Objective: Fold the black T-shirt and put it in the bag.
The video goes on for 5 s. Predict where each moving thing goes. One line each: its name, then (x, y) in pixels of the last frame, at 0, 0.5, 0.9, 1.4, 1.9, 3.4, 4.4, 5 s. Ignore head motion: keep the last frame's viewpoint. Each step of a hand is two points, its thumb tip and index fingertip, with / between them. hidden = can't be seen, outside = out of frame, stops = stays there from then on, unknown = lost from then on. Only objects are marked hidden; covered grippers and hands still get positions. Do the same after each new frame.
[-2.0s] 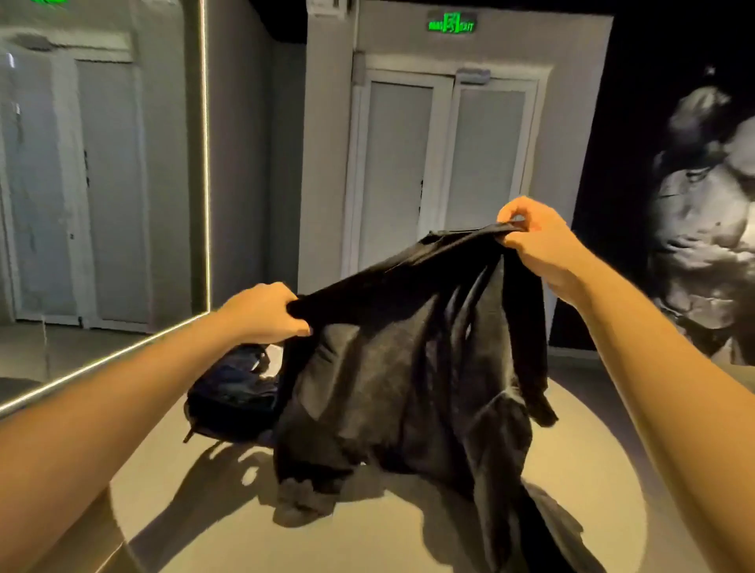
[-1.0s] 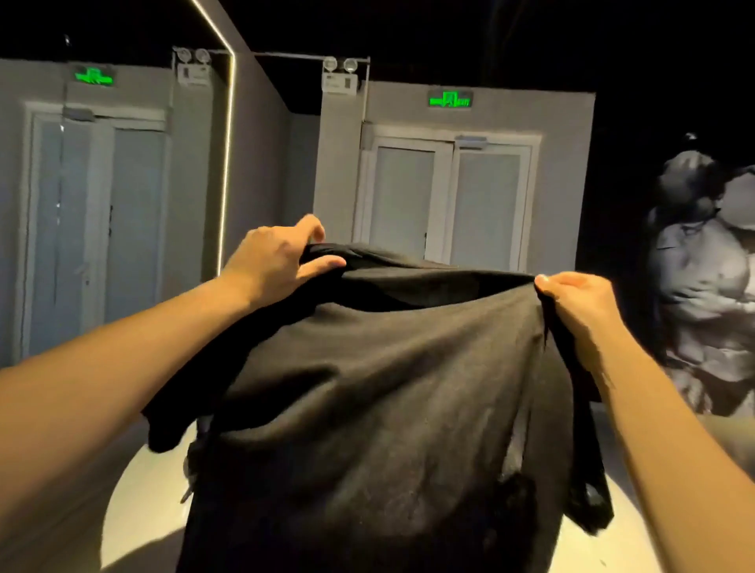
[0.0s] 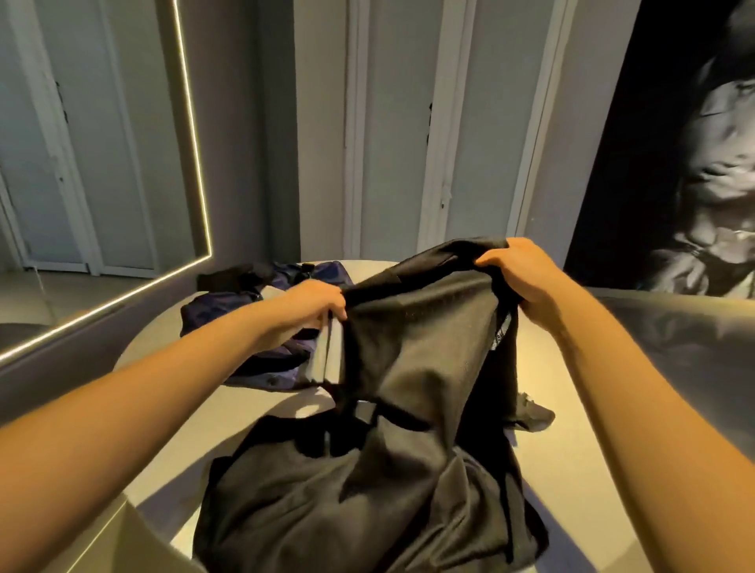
black T-shirt: (401, 431) (377, 445) (420, 414) (475, 389) (471, 385) (398, 446) (379, 440) (372, 443)
left hand: (345, 313)/(345, 314) (401, 239)/(399, 250) (395, 331)/(379, 320) (425, 377)/(415, 354) (302, 188)/(296, 208) (164, 200)/(164, 213) (287, 326)/(284, 319) (292, 313)/(291, 307)
right hand: (477, 263)/(469, 268) (378, 291)/(384, 294) (469, 220)/(462, 235) (551, 131)/(525, 149) (661, 55)/(633, 82) (660, 220)/(647, 203) (509, 349)/(507, 343) (485, 326)/(499, 316)

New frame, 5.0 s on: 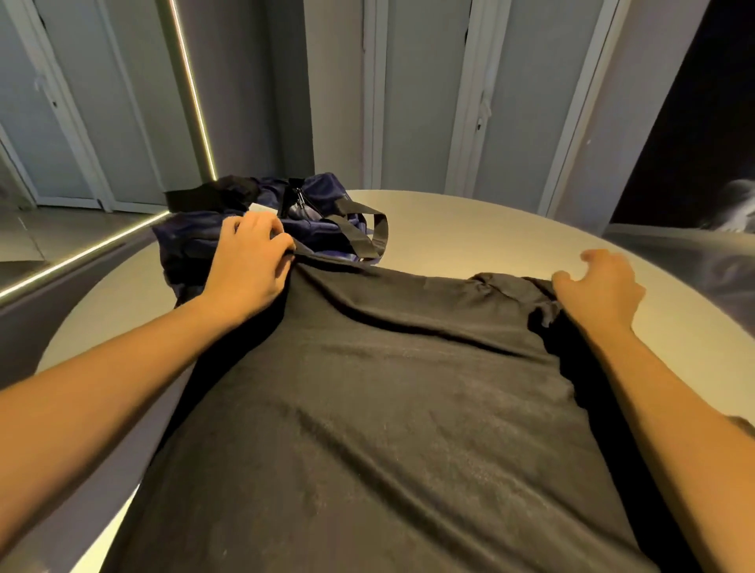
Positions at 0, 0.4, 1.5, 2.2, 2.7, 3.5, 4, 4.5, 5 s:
black T-shirt: (395, 431) (400, 405) (398, 408) (421, 470) (428, 482) (437, 468) (460, 439) (471, 463) (446, 471)
left hand: (287, 257)/(285, 248) (298, 259)/(283, 255) (204, 278)/(210, 273) (172, 410)/(199, 392) (271, 379)/(259, 346) (386, 313)/(365, 316) (443, 317)/(449, 327) (614, 363)/(601, 350) (438, 398)/(415, 345)
right hand: (559, 277)/(579, 263) (407, 291)/(410, 288) (412, 272)/(402, 274) (437, 351)/(445, 365) (434, 337)/(451, 368) (545, 286)/(528, 289) (575, 321)/(554, 317) (646, 299)/(601, 309) (607, 329)/(614, 311)

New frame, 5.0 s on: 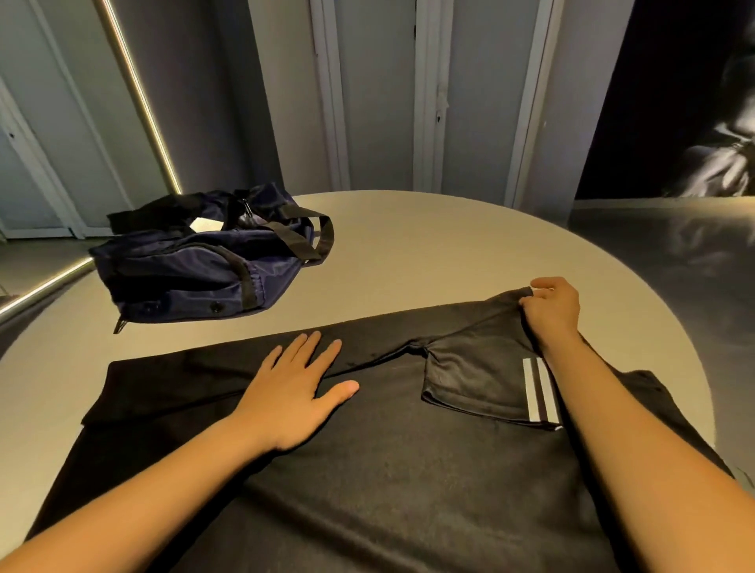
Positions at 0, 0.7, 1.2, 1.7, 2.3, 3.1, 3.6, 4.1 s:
black T-shirt: (377, 449) (349, 419) (351, 416) (386, 441) (387, 446) (381, 456) (376, 449) (358, 419)
left hand: (354, 382)/(341, 337) (518, 432)/(500, 390) (506, 409)/(501, 402) (351, 367)/(349, 357) (363, 371)/(363, 359) (243, 373)/(223, 344) (221, 368)/(199, 341) (214, 349)/(185, 326)
right hand: (526, 304)/(532, 286) (538, 282)/(535, 293) (538, 299)/(539, 295) (466, 311)/(489, 300) (461, 322)/(490, 301) (467, 326)/(495, 302) (395, 322)/(419, 300) (374, 316)/(399, 293)

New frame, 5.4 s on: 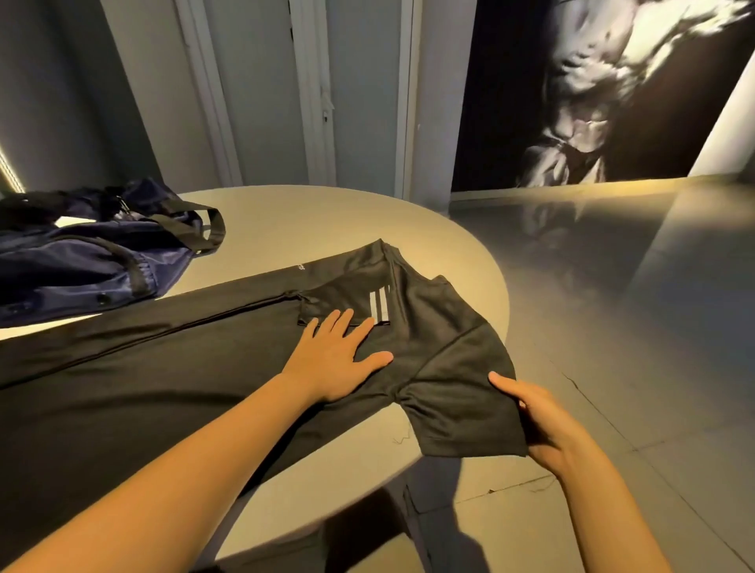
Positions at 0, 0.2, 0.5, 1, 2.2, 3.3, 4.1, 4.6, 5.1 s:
black T-shirt: (242, 360) (238, 373) (238, 392) (230, 409) (272, 369) (279, 375) (267, 346) (232, 395) (180, 402)
left hand: (388, 352)/(372, 316) (381, 361)/(369, 324) (489, 461)/(460, 390) (428, 457)/(435, 427) (344, 304)/(335, 299) (350, 289)/(338, 297) (394, 312)/(371, 287) (308, 330)/(308, 311) outside
right hand: (485, 379)/(477, 389) (505, 394)/(496, 402) (501, 381)/(494, 374) (511, 366)/(503, 369) (470, 324)/(468, 333) (475, 325)/(473, 333) (481, 321)/(482, 324) (412, 331)/(418, 308) (205, 450)/(194, 446)

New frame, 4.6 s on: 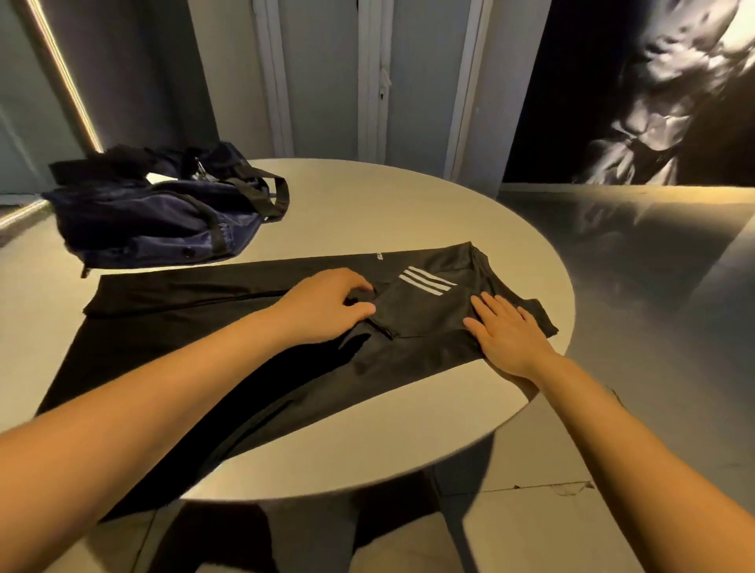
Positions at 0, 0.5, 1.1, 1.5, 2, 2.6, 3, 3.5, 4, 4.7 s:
black T-shirt: (295, 354) (267, 352) (261, 361) (265, 342) (288, 325) (299, 331) (304, 324) (297, 325) (306, 331) (284, 342)
left hand: (374, 302)/(373, 284) (175, 528)/(128, 500) (19, 528)/(38, 505) (32, 409)/(35, 427) (63, 386)/(24, 432) (302, 342)/(287, 310) (324, 352)/(308, 309) (315, 341)/(310, 308) (301, 336)/(289, 305) (15, 417)/outside
right hand: (469, 316)/(476, 294) (282, 399)/(274, 394) (283, 409)/(278, 411) (272, 362)/(282, 371) (277, 355)/(307, 358) (418, 272)/(415, 272) (422, 278)/(434, 290) (448, 266)/(450, 276) (421, 306)/(438, 289) (323, 347)/(344, 311)

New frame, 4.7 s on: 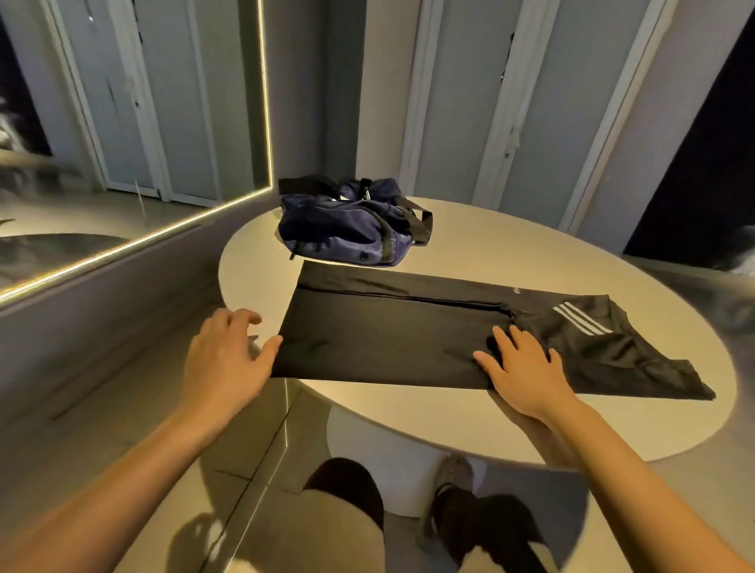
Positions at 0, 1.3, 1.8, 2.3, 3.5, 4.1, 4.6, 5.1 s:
black T-shirt: (454, 334) (435, 344) (453, 341) (497, 343) (499, 350) (487, 344) (474, 355) (474, 357)
left hand: (279, 334)/(260, 321) (304, 293)/(273, 289) (306, 280)/(299, 279) (398, 247)/(387, 229) (453, 297)/(440, 282) (451, 321)/(435, 298) (440, 359)/(411, 327) (425, 456)/(426, 386)
right hand: (480, 348)/(495, 326) (310, 357)/(305, 357) (328, 358)/(320, 351) (431, 344)/(416, 320) (550, 369)/(553, 379) (538, 353)/(542, 336) (540, 374)/(543, 349) (574, 414)/(577, 378)

